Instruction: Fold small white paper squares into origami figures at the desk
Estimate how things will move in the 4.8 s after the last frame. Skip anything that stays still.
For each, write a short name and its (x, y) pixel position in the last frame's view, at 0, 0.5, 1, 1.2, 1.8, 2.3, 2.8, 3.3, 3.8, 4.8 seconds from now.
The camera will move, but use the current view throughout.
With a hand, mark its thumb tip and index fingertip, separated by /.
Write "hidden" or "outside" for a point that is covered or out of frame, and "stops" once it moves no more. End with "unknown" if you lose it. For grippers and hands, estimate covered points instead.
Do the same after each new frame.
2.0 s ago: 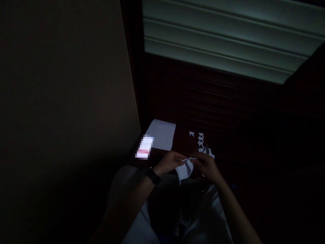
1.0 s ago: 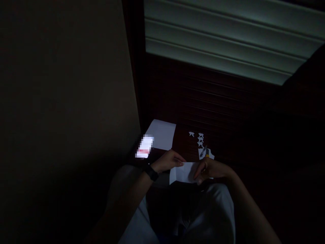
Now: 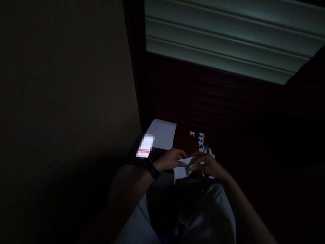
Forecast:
small white origami paper: (183, 168) (185, 167) (186, 167) (185, 172) (185, 167) (185, 162) (185, 161) (186, 160) (186, 160) (188, 157)
left hand: (188, 166)/(189, 159) (189, 160)/(190, 156) (190, 158)/(189, 156) (190, 163)/(192, 159) (187, 166)/(189, 159) (190, 161)/(190, 158) (192, 157)/(190, 154) (192, 157)/(191, 153) (193, 155)/(191, 153) (191, 150)/(194, 147)
right hand: (192, 169)/(191, 168) (189, 162)/(192, 159) (194, 159)/(195, 156) (196, 162)/(199, 165) (196, 159)/(197, 161) (197, 154)/(196, 155) (198, 154)/(197, 153) (198, 152)/(194, 150) (197, 152)/(194, 150) (198, 148)/(197, 146)

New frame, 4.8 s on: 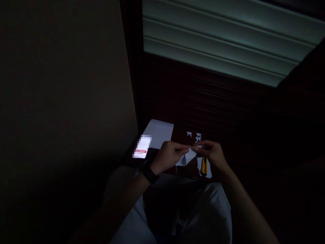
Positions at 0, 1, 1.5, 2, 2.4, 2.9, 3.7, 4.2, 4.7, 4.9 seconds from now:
small white origami paper: (185, 157) (185, 156) (185, 157) (186, 158) (186, 158) (186, 159) (177, 149) (179, 145) stops
left hand: (189, 150)/(192, 147) (187, 149)/(189, 145) (188, 150)/(190, 146) (189, 152)/(190, 146) (189, 151)/(189, 145) (188, 152)/(189, 146) (178, 143)/(177, 139) (157, 141)/(153, 135) (176, 137)/(178, 140) (180, 139)/(180, 140)
right hand: (195, 148)/(195, 146) (195, 145)/(195, 147) (195, 144)/(195, 145) (195, 143)/(195, 145) (195, 143)/(196, 147) (194, 143)/(195, 147) (181, 141)/(181, 145) (183, 141)/(182, 143) stops

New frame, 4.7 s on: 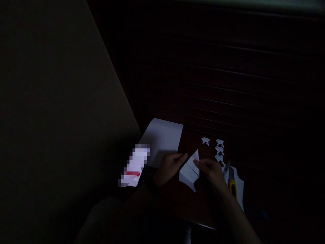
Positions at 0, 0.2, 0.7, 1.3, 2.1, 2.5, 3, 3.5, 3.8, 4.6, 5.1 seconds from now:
small white origami paper: (190, 171) (190, 170) (191, 179) (189, 172) (188, 169) (187, 169) (188, 169) (186, 172) (185, 170) (182, 178) (183, 190)
left hand: (185, 157)/(189, 161) (193, 160)/(193, 160) (194, 168)/(193, 169) (190, 162)/(189, 163) (190, 159)/(189, 161) (190, 159)/(189, 161) (190, 159)/(189, 161) (191, 161)/(187, 164) (190, 160)/(187, 163) (188, 158)/(189, 162) (175, 142)/(178, 143)
right hand: (197, 161)/(196, 165) (197, 160)/(197, 163) (199, 160)/(198, 164) (195, 162)/(194, 169) (195, 163)/(195, 170) (194, 164)/(194, 172) (193, 164)/(195, 172) (192, 167)/(193, 177) (191, 167)/(192, 176) (187, 174)/(191, 183) (189, 184)/(197, 193)

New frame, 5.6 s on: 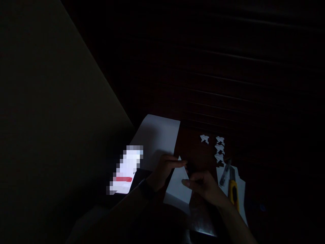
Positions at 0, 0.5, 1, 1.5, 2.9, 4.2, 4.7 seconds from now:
small white origami paper: (179, 186) (182, 179) (184, 180) (182, 181) (181, 164) (189, 166) (186, 177)
left hand: (186, 162)/(187, 168) (183, 156)/(185, 163) (172, 149)/(176, 148) (186, 162)/(180, 170) (180, 152)/(177, 158) (186, 173)/(186, 170) (185, 182)/(189, 173)
right hand: (186, 182)/(191, 191) (190, 173)/(193, 182) (192, 174)/(197, 184) (190, 174)/(194, 182) (202, 164)/(198, 165) (202, 164)/(204, 155) (201, 178)/(195, 162)

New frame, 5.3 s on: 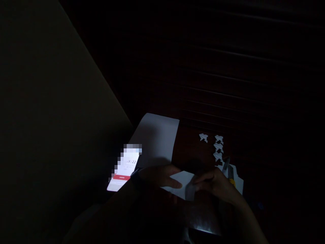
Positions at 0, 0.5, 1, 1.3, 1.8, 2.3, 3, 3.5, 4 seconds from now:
small white origami paper: (183, 185) (185, 169) (186, 168) (182, 173) (185, 171) (183, 169) (184, 175) (182, 182) (182, 173)
left hand: (181, 188)/(189, 182) (187, 182)/(190, 166) (185, 177)/(185, 173) (187, 170)/(178, 175) (185, 167)/(188, 163) (182, 158)/(183, 160) (182, 168)/(184, 168) (181, 168)/(186, 166) (180, 161)/(185, 160)
right hand: (196, 186)/(193, 185) (197, 164)/(197, 167) (197, 165)/(200, 163) (196, 166)/(196, 165) (204, 160)/(199, 167) (196, 167)/(199, 152) (198, 169)/(192, 169) (202, 176)/(195, 174) (199, 171)/(193, 170)

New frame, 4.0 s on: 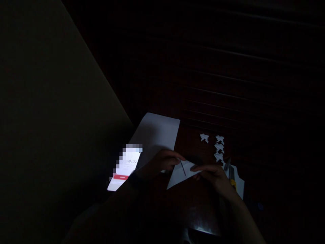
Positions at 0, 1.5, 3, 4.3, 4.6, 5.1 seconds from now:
small white origami paper: (182, 173) (187, 170) (186, 164) (185, 173) (184, 174) (185, 170)
left hand: (181, 161)/(185, 160) (187, 162)/(188, 161) (187, 172)/(191, 161) (182, 165)/(188, 161) stops
right hand: (200, 171)/(194, 170) (198, 163)/(198, 153) (192, 165)/(187, 163) (212, 170)/(202, 164) (213, 171)/(201, 165) (201, 173)/(197, 165)

